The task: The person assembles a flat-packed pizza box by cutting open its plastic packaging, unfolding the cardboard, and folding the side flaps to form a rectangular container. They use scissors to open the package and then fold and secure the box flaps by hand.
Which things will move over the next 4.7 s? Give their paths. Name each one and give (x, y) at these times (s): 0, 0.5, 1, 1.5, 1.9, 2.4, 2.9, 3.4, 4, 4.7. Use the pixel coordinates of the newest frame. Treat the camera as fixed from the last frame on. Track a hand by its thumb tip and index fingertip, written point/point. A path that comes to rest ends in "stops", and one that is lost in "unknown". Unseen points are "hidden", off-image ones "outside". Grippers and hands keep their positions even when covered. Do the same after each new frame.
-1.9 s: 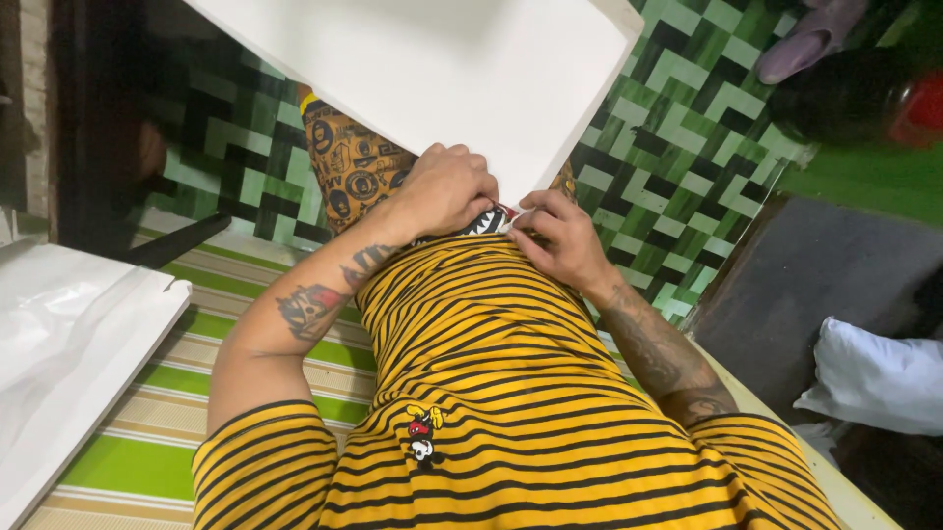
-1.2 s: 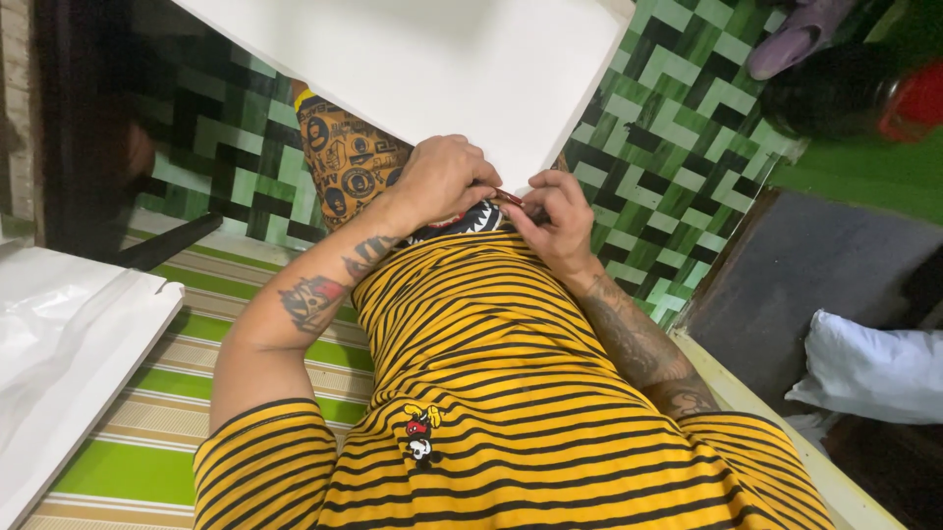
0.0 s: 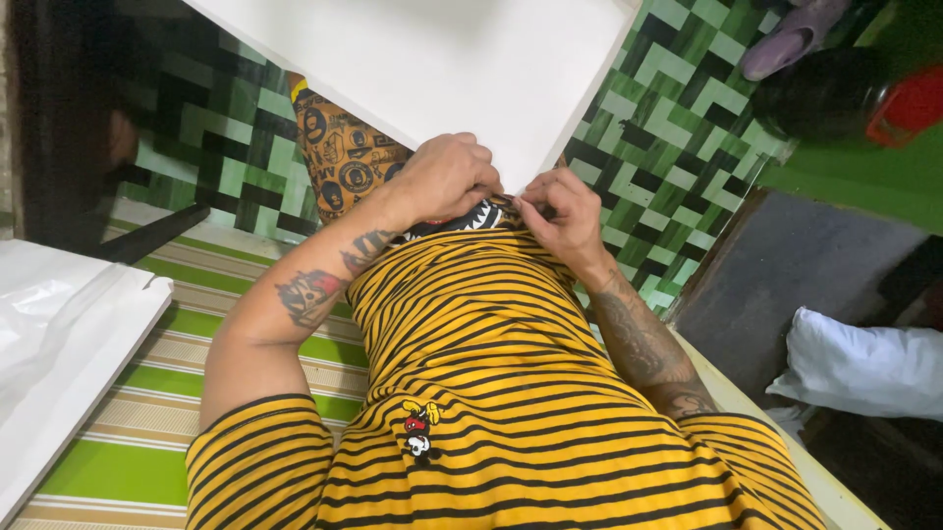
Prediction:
cardboard pizza box: (442, 52) (435, 40) (399, 60) (490, 71) (472, 53) (405, 53) (397, 33) (408, 35) (412, 33) (424, 83)
left hand: (488, 194)/(493, 194) (505, 204)/(491, 195) (493, 180)/(485, 145) (238, 115)/(227, 104) (327, 161)/(335, 152) (234, 32)/(258, 22) outside outside outside (249, 68)/(266, 28)
right hand: (516, 198)/(522, 198) (509, 216)/(517, 203) (590, 232)/(600, 227) (617, 111)/(653, 109) outside outside outside outside outside outside

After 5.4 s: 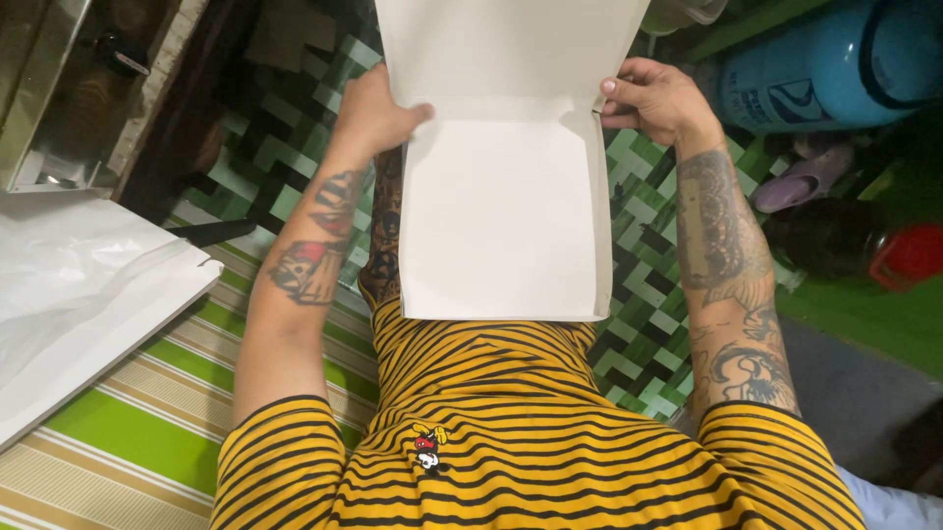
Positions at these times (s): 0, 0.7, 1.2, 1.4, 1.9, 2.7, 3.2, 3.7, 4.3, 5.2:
cardboard pizza box: (505, 140) (492, 130) (491, 127) (491, 124) (489, 115) (481, 101) (487, 104) (485, 109) (479, 119) (478, 127)
left hand: (418, 110)/(397, 85) (399, 99)/(371, 82) (384, 103)/(368, 81) (382, 100)/(375, 68) (368, 30)/(360, 45) (328, 29)/(337, 16) (361, 60)/(362, 29) (359, 60)/(366, 30) (370, 97)/(374, 70) (363, 94)/(371, 92)
right hand: (602, 84)/(603, 81) (595, 80)/(593, 73) (598, 84)/(594, 71) (598, 91)/(597, 67) (616, 24)/(608, 28) (647, 14)/(629, 12) (636, 57)/(612, 16) (621, 51)/(601, 29) (585, 89)/(581, 52) (578, 97)/(578, 51)

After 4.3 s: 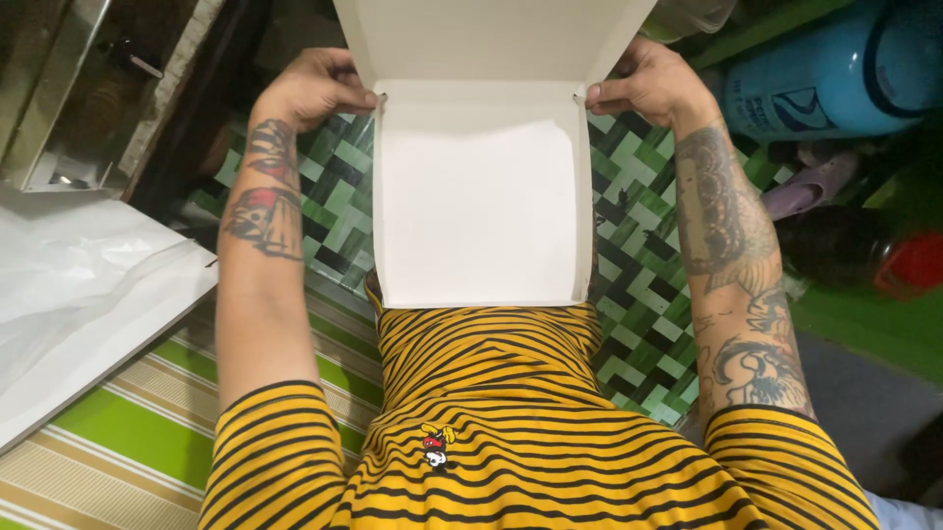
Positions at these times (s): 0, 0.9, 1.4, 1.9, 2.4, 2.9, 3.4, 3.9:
cardboard pizza box: (483, 125) (482, 133) (484, 137) (485, 167) (486, 169) (486, 191) (498, 207) (498, 191)
left hand: (376, 103)/(381, 77) (369, 100)/(377, 98) (385, 100)/(370, 91) (378, 110)/(376, 113) (367, 113)/(386, 109) (379, 103)/(388, 117) (411, 181)/(391, 137) (413, 223)/(399, 231)
right hand: (589, 97)/(584, 60) (582, 105)/(582, 59) (587, 113)/(601, 81) (587, 113)/(590, 116) (599, 101)/(597, 102) (586, 116)/(584, 116) (580, 177)/(599, 147) (579, 235)/(592, 207)

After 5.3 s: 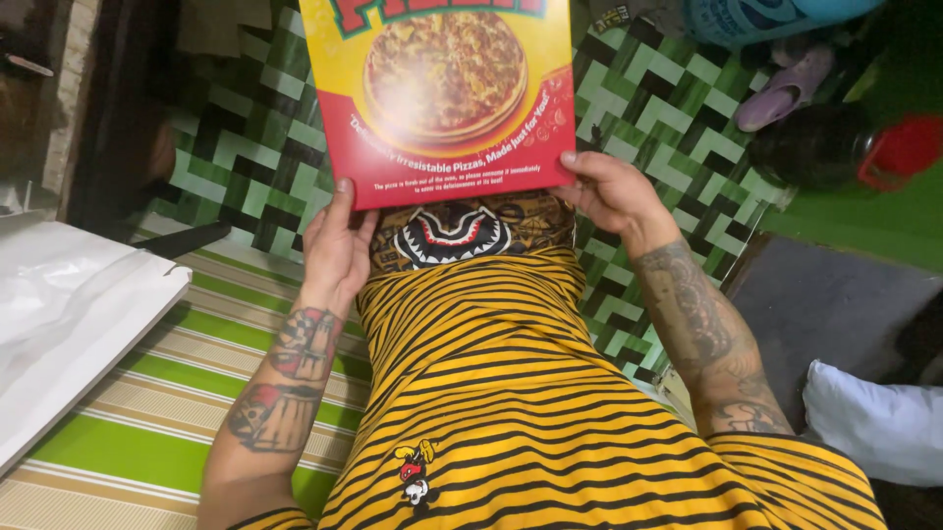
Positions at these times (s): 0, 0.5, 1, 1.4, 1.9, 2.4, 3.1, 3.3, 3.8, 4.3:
cardboard pizza box: (442, 81) (437, 67) (431, 70) (426, 71) (434, 73) (433, 57) outside (364, 14) (444, 171) (474, 195)
left hand: (344, 172)/(353, 195) (343, 157)/(353, 181) (348, 164)/(351, 188) (344, 166)/(347, 192) (354, 173)/(358, 181) (343, 119)/(349, 139) (252, 44)/outside (108, 16)/outside (161, 100)/(305, 151) (211, 131)/(328, 190)
right hand: (553, 151)/(554, 158) (548, 128)/(554, 143) (551, 126)/(556, 142) (550, 120)/(557, 137) (556, 125)/(554, 136) (534, 103)/(529, 137) outside outside (666, 50)/(568, 110) outside/(567, 139)

